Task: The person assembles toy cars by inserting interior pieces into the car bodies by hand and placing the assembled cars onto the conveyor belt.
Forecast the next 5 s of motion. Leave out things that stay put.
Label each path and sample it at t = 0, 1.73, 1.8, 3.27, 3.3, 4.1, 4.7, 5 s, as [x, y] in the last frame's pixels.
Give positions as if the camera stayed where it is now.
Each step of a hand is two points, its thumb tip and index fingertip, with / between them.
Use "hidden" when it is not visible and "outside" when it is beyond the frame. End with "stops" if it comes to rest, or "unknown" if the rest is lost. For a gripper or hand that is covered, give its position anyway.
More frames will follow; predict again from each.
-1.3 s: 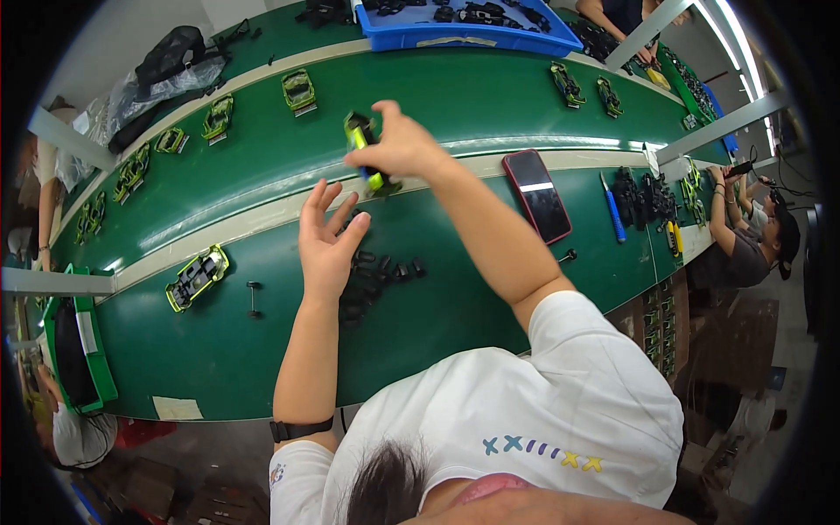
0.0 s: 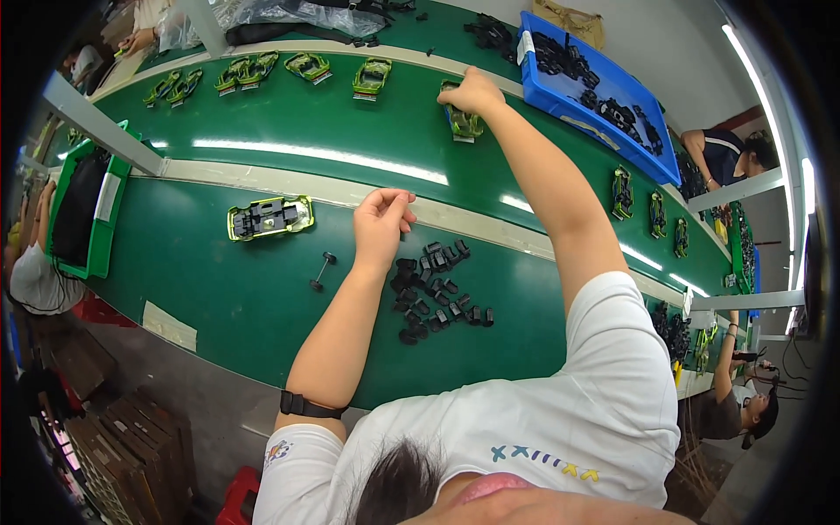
green toy car body: [461, 113] [431, 200] [428, 199] [479, 234] stops
left hand: [401, 192]/[406, 195] [384, 194]/[393, 185] [383, 192]/[393, 183] [443, 216]/[456, 207] [446, 219]/[456, 207] [453, 229]/[455, 206] stops
right hand: [439, 102]/[467, 74] [577, 91]/[586, 97] [571, 89]/[585, 98] [507, 248]/[496, 218] [506, 249]/[496, 217] [503, 247]/[498, 215] stops

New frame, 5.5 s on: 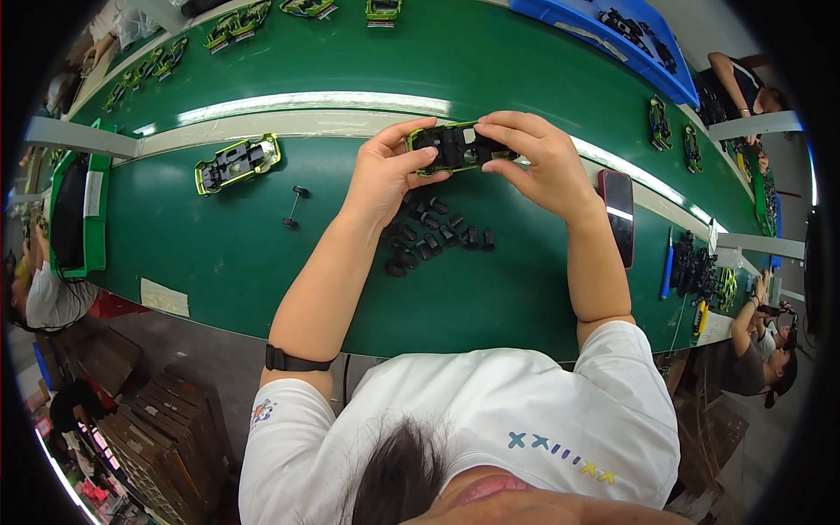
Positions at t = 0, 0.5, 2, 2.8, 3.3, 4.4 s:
green toy car body: [461, 147] [455, 144] [407, 103] [447, 141] [457, 142] [442, 133]
black car interior piece: [459, 147] [451, 144] [397, 109] [447, 143] [453, 144] [441, 132]
small black plastic seat: hidden hidden [442, 168] [463, 136] [462, 141] [451, 129]
left hand: [431, 149]/[432, 121] [425, 148]/[426, 122] [377, 122]/[371, 99] [432, 149]/[430, 121] [435, 149]/[434, 124] [418, 140]/[416, 120]
right hand: [489, 165]/[481, 131] [497, 124]/[501, 109] [460, 170]/[455, 158] [469, 139]/[484, 131] [467, 129]/[479, 112] [492, 112]/[512, 88]

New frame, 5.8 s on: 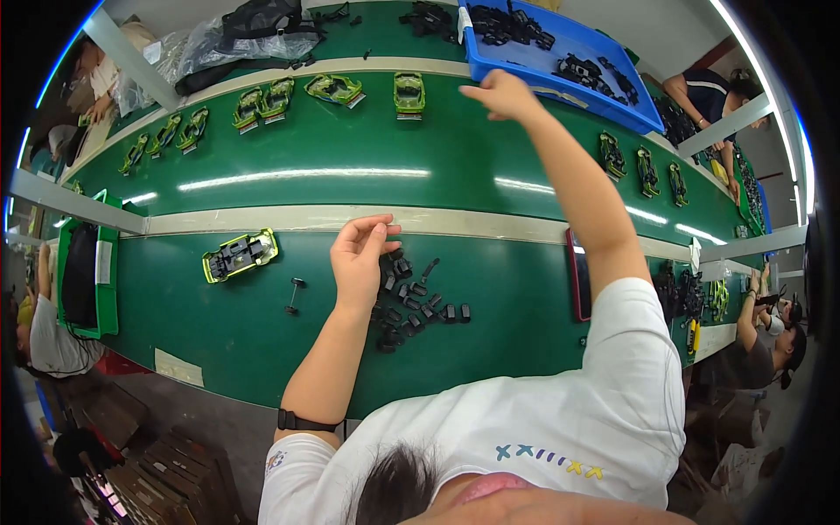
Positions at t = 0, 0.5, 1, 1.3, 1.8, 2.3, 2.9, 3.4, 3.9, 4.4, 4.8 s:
green toy car body: [408, 94] [386, 145] [377, 200] [383, 203] [376, 199] [385, 205] [419, 231] [426, 242] [423, 236] [427, 237] [433, 240]
black car interior piece: hidden hidden hidden [581, 74] [538, 65] [544, 44] [430, 215] [433, 223] [431, 225] [429, 228] [432, 233]
left hand: [379, 224]/[383, 218] [364, 210]/[345, 194] [355, 219]/[350, 198] [358, 224]/[355, 205] [347, 222]/[343, 207] [352, 221]/[355, 205] [373, 215]/[398, 204] [402, 236]/[410, 209] [409, 238]/[407, 208] stops
right hand: [463, 89]/[485, 93] [390, 148]/[404, 126] [499, 67]/[507, 73] [581, 82]/[590, 82] [541, 54]/[551, 56] [542, 50]/[551, 48] [470, 207]/[466, 197] [474, 210]/[471, 203] [476, 211]/[474, 205] [467, 218]/[466, 209] [458, 213]/[463, 189]

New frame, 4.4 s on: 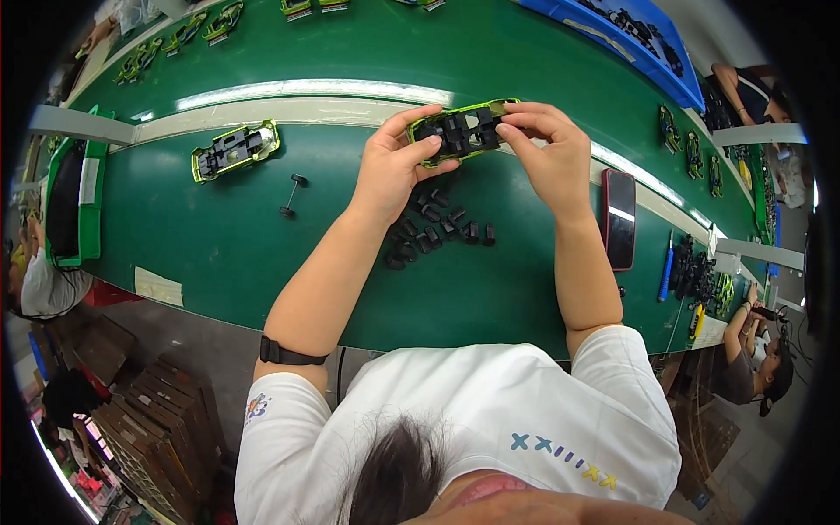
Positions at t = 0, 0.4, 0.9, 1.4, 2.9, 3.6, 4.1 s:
right hand: [504, 128]/[504, 118] [495, 120]/[500, 101] [485, 141]/[496, 115] [503, 130]/[530, 92] [510, 122]/[511, 123] stops

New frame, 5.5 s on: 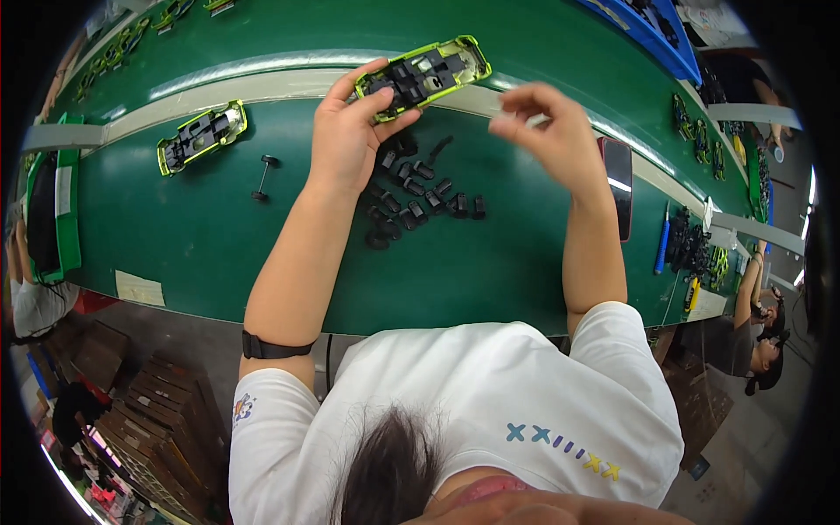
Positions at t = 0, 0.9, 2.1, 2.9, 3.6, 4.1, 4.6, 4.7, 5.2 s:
green toy car body: [423, 79] [406, 85] [437, 106] [442, 103] [442, 102] [453, 105] [399, 83] [401, 75] [555, 54]
black car interior piece: [412, 83] [403, 80] [428, 106] [434, 106] [433, 104] [439, 105] [408, 82] [411, 76] hidden
pair of small black plastic seats: [470, 206] [466, 171] [445, 100] [442, 103] [442, 101] [453, 102] [415, 76] [417, 68] hidden
left hand: [387, 90]/[388, 64] [381, 90]/[380, 65] [410, 108]/[411, 78] [414, 108]/[416, 80] [408, 106]/[412, 78] [415, 105]/[420, 78] [393, 95]/[388, 72] [401, 95]/[390, 70] [415, 103]/[392, 65]
right hand: [496, 113]/[505, 94] [462, 185]/[488, 164] [453, 109]/[452, 81] [457, 90]/[469, 62] [453, 95]/[465, 66] [460, 88]/[470, 68] [480, 69]/[497, 64] [445, 81]/[472, 69] [531, 55]/[573, 33]

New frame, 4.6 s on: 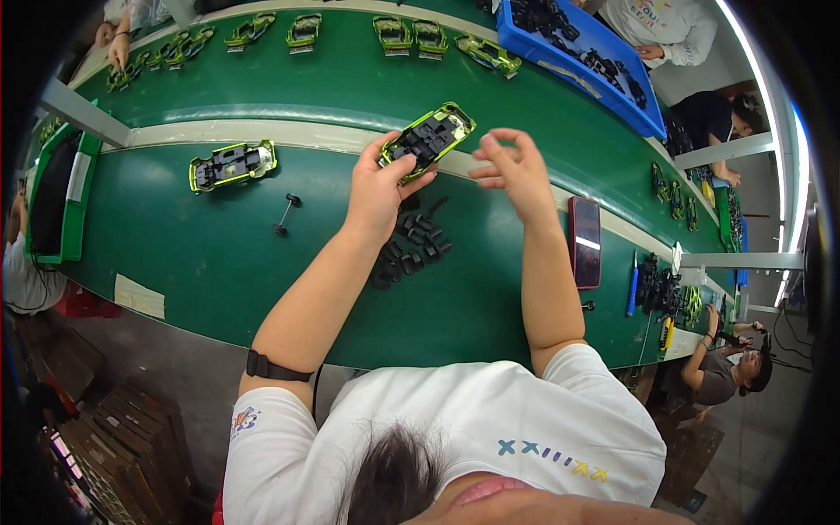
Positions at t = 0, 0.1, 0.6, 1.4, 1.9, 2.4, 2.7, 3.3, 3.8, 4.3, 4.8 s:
green toy car body: [427, 142] [430, 136] [540, 125] [639, 158] stops
green toy car body: [488, 54] [488, 54] [488, 54] [488, 54] [463, 112] [405, 140] [405, 136] [434, 155] [428, 132] [431, 141] [447, 170]
black car interior piece: hidden hidden hidden hidden hidden hidden [567, 45] [582, 18] [509, 138] [491, 207] [457, 170]
left hand: [408, 154]/[404, 135] [414, 154]/[406, 133] [426, 162]/[409, 129] [391, 149]/[398, 145] [417, 155]/[421, 140] [387, 137]/[389, 132] [382, 141]/[381, 129] [395, 149]/[407, 142] [389, 130]/[401, 120] [386, 133]/[402, 125] [390, 128]/[434, 146]
right hand: [479, 138]/[491, 134] [451, 146]/[471, 137] [518, 126]/[554, 106] [515, 79]/[539, 54] [461, 126]/[488, 98] [505, 89]/[514, 79] [558, 34]/[567, 38] [561, 16]/[580, 30] [506, 164]/[522, 123] [501, 229]/[513, 195] [488, 196]/[487, 164]

